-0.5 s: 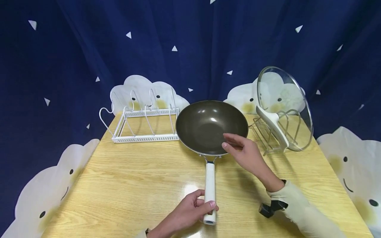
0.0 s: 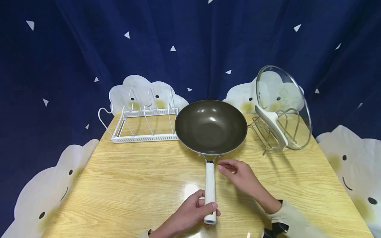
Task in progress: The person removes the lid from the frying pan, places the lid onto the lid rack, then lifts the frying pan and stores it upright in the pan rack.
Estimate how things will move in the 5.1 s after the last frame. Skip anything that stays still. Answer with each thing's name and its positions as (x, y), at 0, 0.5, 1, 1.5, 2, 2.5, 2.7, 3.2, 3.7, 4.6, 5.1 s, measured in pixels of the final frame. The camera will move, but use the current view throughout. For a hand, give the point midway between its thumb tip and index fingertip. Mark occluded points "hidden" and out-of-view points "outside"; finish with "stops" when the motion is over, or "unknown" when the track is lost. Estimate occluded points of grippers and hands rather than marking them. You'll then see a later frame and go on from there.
right hand: (219, 164) (209, 164) (205, 159) (206, 160) (206, 161) (206, 162) (206, 162) (206, 161) (206, 162) (206, 161) (206, 158)

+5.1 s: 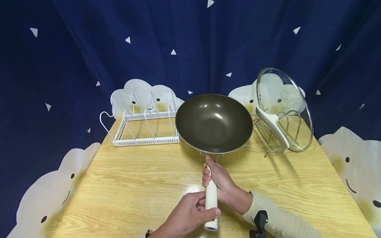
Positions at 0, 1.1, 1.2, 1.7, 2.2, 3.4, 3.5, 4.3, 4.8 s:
white frying pan with dark interior: (214, 124) (210, 113) (209, 112) (205, 103) (202, 91) (194, 76) (194, 75) (184, 69) (177, 62)
left hand: (219, 211) (214, 207) (214, 206) (211, 204) (209, 197) (200, 184) (199, 183) (194, 174) (190, 169)
right hand: (207, 161) (203, 154) (202, 153) (198, 148) (196, 139) (190, 126) (189, 125) (183, 119) (179, 115)

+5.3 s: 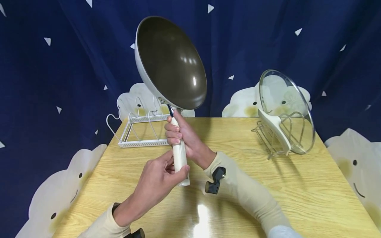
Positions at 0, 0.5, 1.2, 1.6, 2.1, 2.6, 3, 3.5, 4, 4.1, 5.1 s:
white frying pan with dark interior: (171, 64) (162, 64) (157, 63) (152, 63) (148, 66) (146, 70) (147, 75) (150, 78) (151, 81) (151, 82) (153, 86)
left hand: (186, 166) (179, 165) (174, 163) (170, 163) (167, 164) (166, 164) (166, 166) (168, 167) (169, 167) (169, 167) (173, 168)
right hand: (175, 115) (168, 115) (164, 114) (160, 114) (157, 116) (155, 118) (156, 120) (158, 122) (159, 123) (159, 123) (163, 125)

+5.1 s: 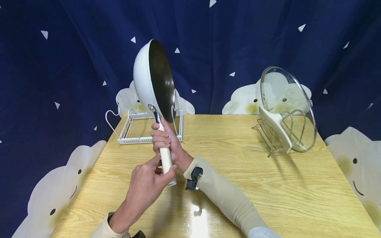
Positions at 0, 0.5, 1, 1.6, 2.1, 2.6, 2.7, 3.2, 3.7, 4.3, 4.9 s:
white frying pan with dark interior: (154, 82) (156, 83) (157, 84) (159, 86) (159, 88) (161, 91) (161, 91) (161, 94) (162, 95) (163, 97) (163, 99)
left hand: (174, 166) (177, 166) (177, 166) (178, 168) (178, 168) (179, 169) (179, 169) (179, 171) stops
right hand: (163, 122) (165, 123) (166, 125) (168, 126) (168, 127) (169, 128) (169, 128) (170, 130) (170, 131) stops

